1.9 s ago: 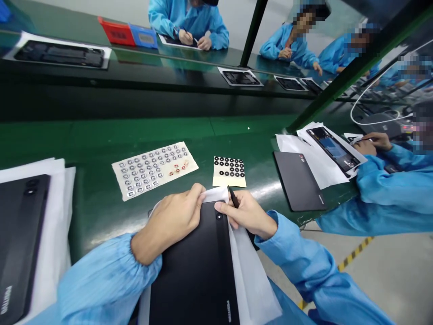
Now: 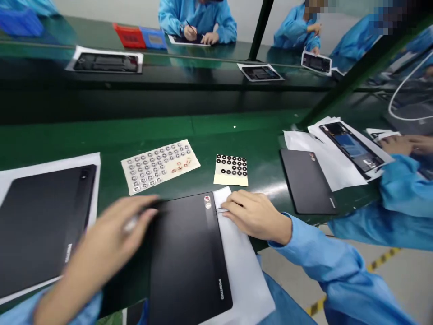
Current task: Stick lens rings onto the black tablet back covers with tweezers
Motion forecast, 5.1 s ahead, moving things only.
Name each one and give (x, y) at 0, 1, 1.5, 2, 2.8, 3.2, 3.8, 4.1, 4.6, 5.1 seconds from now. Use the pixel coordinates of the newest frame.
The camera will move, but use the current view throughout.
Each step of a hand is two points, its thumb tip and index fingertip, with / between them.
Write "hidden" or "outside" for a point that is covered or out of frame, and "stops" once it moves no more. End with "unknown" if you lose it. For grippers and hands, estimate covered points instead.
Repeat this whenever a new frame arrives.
black tweezers: (225, 210) (212, 196) (212, 195) (210, 199) (232, 190) (229, 168) (213, 226) (210, 229) (160, 171) (177, 189)
left hand: (167, 218)/(173, 206) (202, 200)/(204, 200) (204, 201)/(207, 198) (204, 201)/(207, 198) (202, 171)/(201, 174) (227, 173)/(224, 172) (194, 199)/(192, 188) (189, 208)/(190, 193) (151, 179)/(159, 170) (153, 180)/(158, 171)
right hand: (226, 214)/(225, 208) (216, 198)/(218, 196) (220, 207)/(214, 198) (220, 211)/(211, 204) (238, 186)/(235, 183) (224, 169)/(224, 171) (217, 213)/(209, 208) (216, 215)/(208, 207) (166, 175)/(162, 173) unknown

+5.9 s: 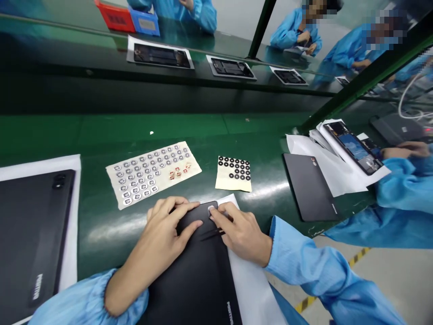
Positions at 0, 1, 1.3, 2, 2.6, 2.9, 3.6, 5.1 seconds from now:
black tweezers: (214, 234) (207, 232) (232, 220) (271, 209) (260, 202) (250, 195) (247, 203) (333, 193)
black tablet back cover: (191, 274) (191, 274) (191, 274) (233, 273) (223, 277) (219, 279) (217, 275) hidden
white protective sheet: (250, 282) (250, 282) (250, 282) (181, 278) (223, 280) (223, 282) (220, 273) hidden
left hand: (198, 220)/(200, 205) (197, 220)/(200, 206) (166, 234)/(164, 211) (172, 231)/(170, 212) (190, 225)/(190, 213) (182, 227)/(184, 211) (187, 229)/(188, 212) unknown
right hand: (223, 221)/(211, 209) (212, 220)/(209, 206) (227, 217)/(217, 207) (251, 213)/(245, 192) (250, 199)/(245, 201) (238, 199)/(240, 206) (231, 210)/(240, 217) (324, 189)/(330, 194)

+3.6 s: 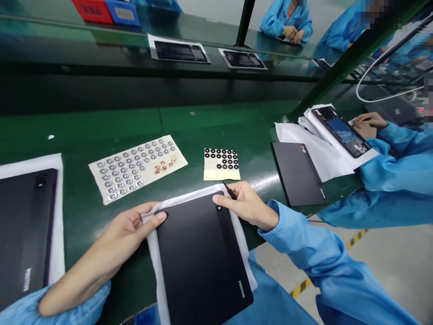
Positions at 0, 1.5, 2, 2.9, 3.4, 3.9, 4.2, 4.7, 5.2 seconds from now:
black tweezers: (230, 191) (321, 178) (333, 188) (334, 193) (296, 186) (225, 216) (223, 209) stops
black tablet back cover: (203, 262) hidden hidden hidden outside stops
white protective sheet: (200, 258) hidden hidden hidden outside stops
black tablet back cover: (298, 173) (294, 173) (296, 176) (301, 184) (223, 249) (196, 272) stops
white protective sheet: (315, 151) (315, 151) (315, 151) (290, 188) (217, 245) (194, 266) stops
right hand: (213, 199)/(224, 206) (312, 175)/(318, 180) (319, 179)/(312, 185) (315, 191)/(308, 199) (295, 190)/(286, 184) (231, 219)/(227, 212) (228, 210)/(227, 207) stops

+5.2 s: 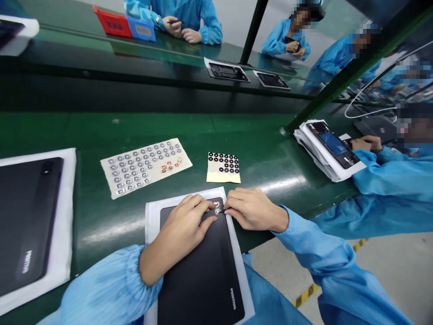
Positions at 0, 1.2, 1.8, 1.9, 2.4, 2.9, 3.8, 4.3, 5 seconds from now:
black tweezers: (224, 210) (223, 204) (221, 204) (232, 205) (230, 192) (238, 173) (226, 232) (145, 166) (215, 205)
left hand: (214, 217)/(214, 210) (214, 207)/(218, 204) (214, 208)/(217, 205) (212, 203)/(213, 203) (154, 178)/(165, 178) (230, 178)/(228, 175) (152, 178)/(148, 164) (136, 181)/(146, 166) (158, 186)/(161, 175)
right hand: (228, 211)/(228, 209) (231, 211)/(226, 204) (230, 213)/(223, 205) (232, 205)/(228, 196) (237, 184)/(234, 185) (230, 177)/(228, 175) (224, 221)/(218, 213) (153, 171)/(153, 170) (222, 196)/(216, 197)

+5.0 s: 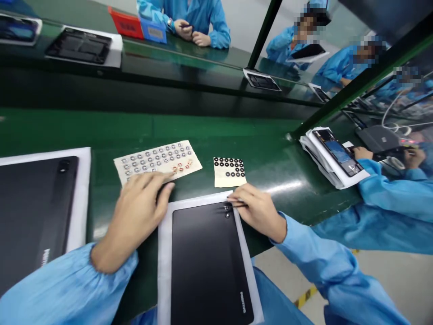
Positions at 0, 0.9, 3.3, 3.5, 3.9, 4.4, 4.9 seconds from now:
black tweezers: (226, 207) (220, 223) (328, 199) (341, 192) (343, 187) (343, 188) hidden
left hand: (171, 186)/(173, 176) (201, 202)/(199, 194) unknown
right hand: (233, 199)/(227, 199) (229, 216)/(225, 205) (324, 196)/(329, 193) (335, 189)/(340, 190) (340, 184)/(338, 188) (337, 185)/(332, 191) (353, 195)/(365, 177)

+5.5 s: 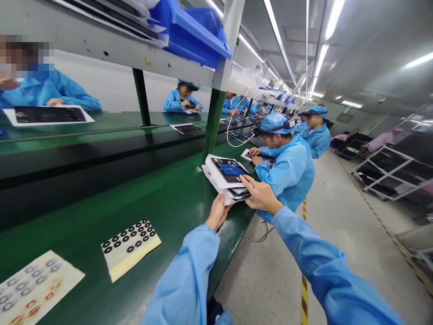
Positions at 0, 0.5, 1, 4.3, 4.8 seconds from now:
stack of tablet covers with white sheets: (229, 176) (228, 176) (229, 172) (206, 186) (219, 200)
right hand: (249, 198)/(241, 177) (244, 194)/(236, 175) (242, 185)/(242, 169) unknown

